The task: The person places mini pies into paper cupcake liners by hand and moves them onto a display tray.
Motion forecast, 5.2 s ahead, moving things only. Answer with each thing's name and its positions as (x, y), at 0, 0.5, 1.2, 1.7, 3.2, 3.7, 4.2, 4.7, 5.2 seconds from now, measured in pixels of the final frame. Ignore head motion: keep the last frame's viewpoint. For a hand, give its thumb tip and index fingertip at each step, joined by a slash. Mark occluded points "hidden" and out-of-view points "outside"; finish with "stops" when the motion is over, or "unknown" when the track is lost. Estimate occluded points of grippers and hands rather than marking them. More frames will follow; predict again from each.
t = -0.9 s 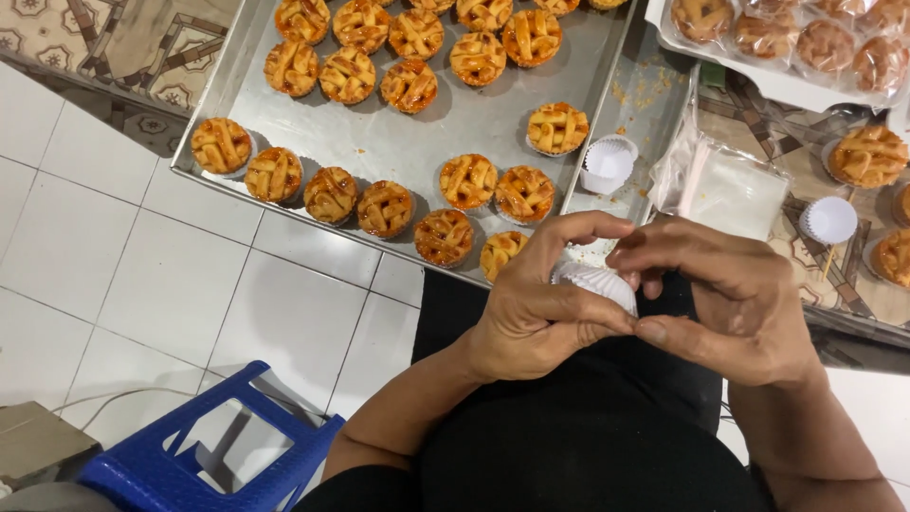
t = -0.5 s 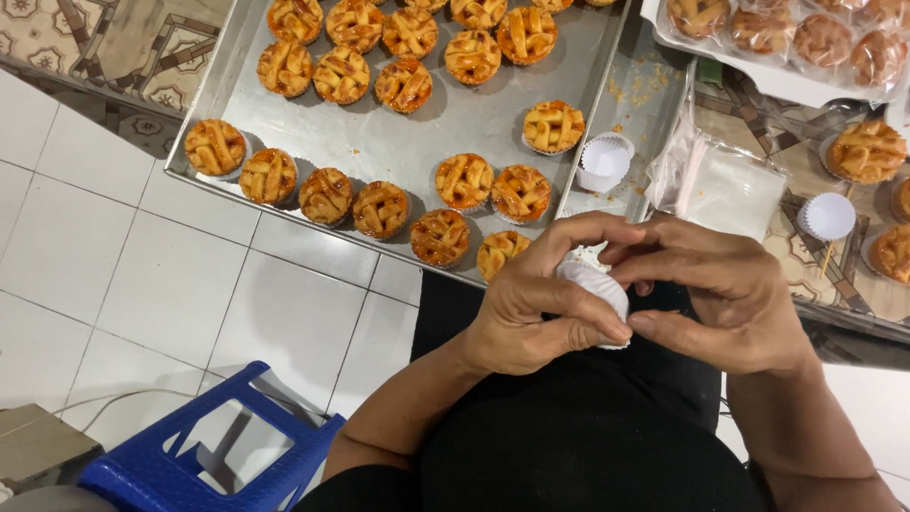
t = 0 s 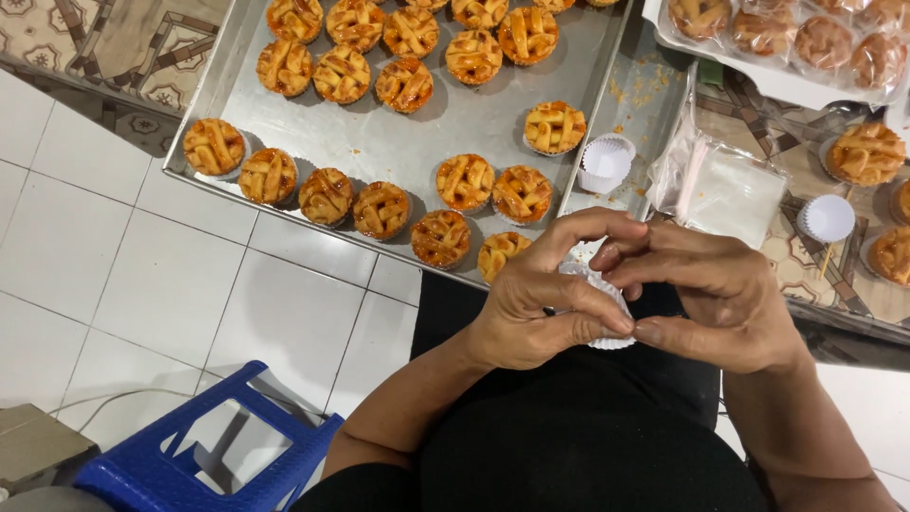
white paper cupcake liner: (600, 306) (570, 290) (406, 293) (362, 282) hidden hidden hidden hidden hidden
white paper cupcake liner: (606, 299) (615, 259) (575, 287) stops
lattice-topped mini pie: (404, 85) (404, 85) (404, 85) (398, 87) (396, 235) (405, 240) (399, 249) (397, 234) (396, 143)
left hand: (626, 331)/(629, 330) (575, 299)/(580, 292) (417, 274)/(410, 251) (355, 268)/(364, 243) (383, 235)/(399, 202) (385, 232)/(409, 203) (372, 240)/(406, 208) (343, 238)/(379, 198) (285, 258)/(337, 228)
right hand: (635, 328)/(610, 284) (627, 267)/(610, 239) (505, 136)/(510, 89) (393, 109)/(416, 48) (406, 271)/(399, 192) (412, 276)/(405, 196) (401, 287)/(397, 213) (400, 265)/(379, 196) (397, 168)/(380, 110)

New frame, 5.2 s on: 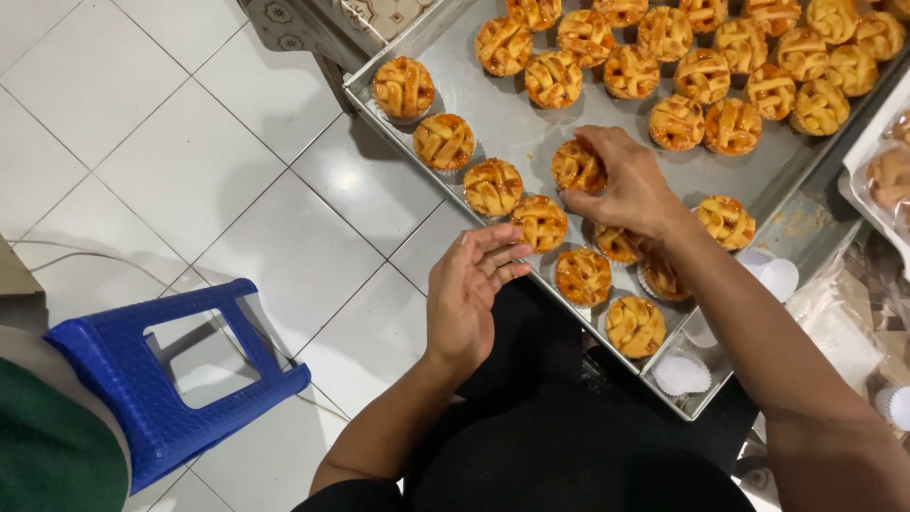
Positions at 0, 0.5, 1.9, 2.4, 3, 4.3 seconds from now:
white paper cupcake liner: hidden (558, 187) (577, 211) stops
lattice-topped mini pie: (579, 166) (575, 170) (582, 188) stops
lattice-topped mini pie: (677, 122) (677, 122) (677, 122) (677, 122) (677, 122) (660, 170)
white paper cupcake liner: (776, 279) (776, 279) (776, 279) (776, 279) (631, 301) (557, 278)
left hand: (463, 238)/(512, 227) (465, 236)/(508, 233) (503, 247)/(526, 239) (592, 283)/(615, 277) (666, 289)/(668, 269) (571, 245)/(583, 227)
right hand: (564, 189)/(579, 129) (573, 176)/(566, 142) (862, 251)/(871, 238) (773, 294)/(775, 297) (663, 331)/(669, 307) (645, 202)/(648, 126)

